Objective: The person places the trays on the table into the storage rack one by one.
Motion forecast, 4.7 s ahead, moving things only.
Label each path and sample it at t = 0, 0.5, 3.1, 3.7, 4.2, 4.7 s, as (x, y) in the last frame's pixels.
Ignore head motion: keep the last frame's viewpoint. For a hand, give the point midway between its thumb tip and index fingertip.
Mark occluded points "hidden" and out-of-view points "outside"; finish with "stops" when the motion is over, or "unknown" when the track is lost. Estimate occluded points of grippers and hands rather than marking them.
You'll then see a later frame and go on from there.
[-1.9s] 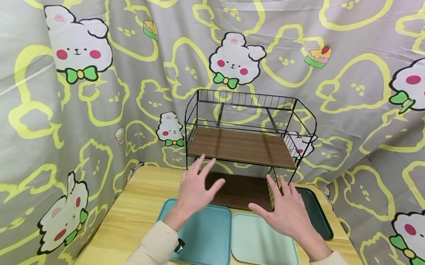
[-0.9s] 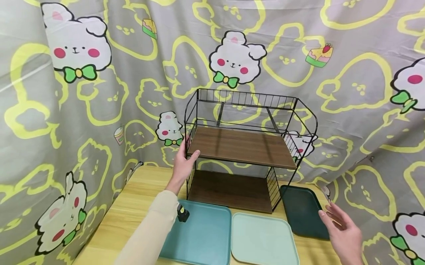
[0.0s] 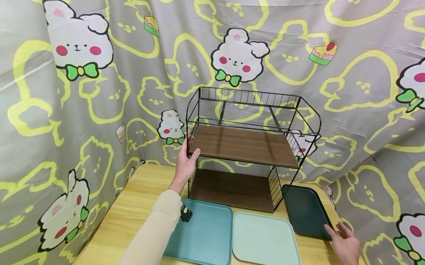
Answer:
dark green tray: (307, 211) (307, 212) hidden hidden hidden (331, 207)

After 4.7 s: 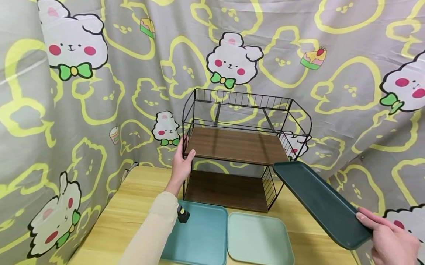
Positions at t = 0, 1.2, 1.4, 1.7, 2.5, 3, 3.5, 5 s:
dark green tray: (323, 204) (279, 176) (272, 171) (268, 163) (266, 151) stops
right hand: (363, 211) (318, 181) (311, 176) (304, 172) (298, 165) (295, 163) (302, 172) (273, 222)

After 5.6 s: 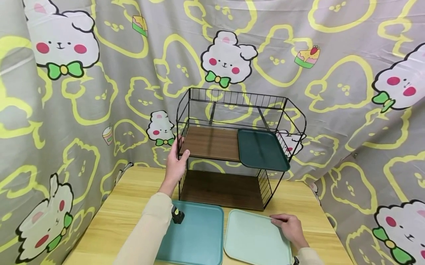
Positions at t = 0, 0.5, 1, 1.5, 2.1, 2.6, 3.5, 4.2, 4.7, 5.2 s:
pale mint tray: (257, 238) (261, 235) (257, 219) (253, 212) (236, 203) (225, 187) (211, 165) (211, 158) stops
right hand: (272, 220) (279, 216) (285, 209) (282, 200) (270, 190) (263, 183) (243, 169) (239, 163) (235, 165) (229, 169)

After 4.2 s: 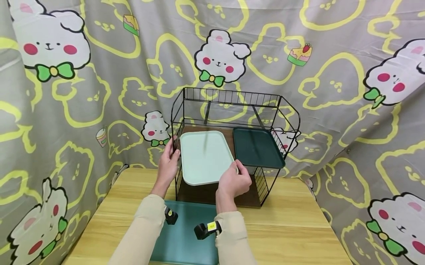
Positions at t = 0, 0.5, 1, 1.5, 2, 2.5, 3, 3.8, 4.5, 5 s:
pale mint tray: (207, 158) (206, 157) (207, 156) (210, 146) stops
large teal tray: (185, 233) (185, 233) (185, 233) (185, 233) (185, 233) (185, 233) (185, 233) (186, 233) (193, 232) (207, 224)
right hand: (235, 162) (230, 164) (225, 168) (223, 160) (226, 161) (226, 185) (222, 220) (223, 231) (237, 228) (250, 223)

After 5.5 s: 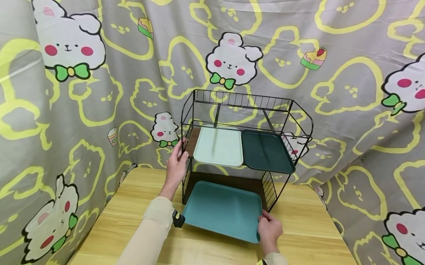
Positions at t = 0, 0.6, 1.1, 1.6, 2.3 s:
large teal tray: (223, 211) (225, 200) (224, 201) (224, 201) hidden
right hand: (263, 216) (261, 204) (260, 207) (259, 217) unknown

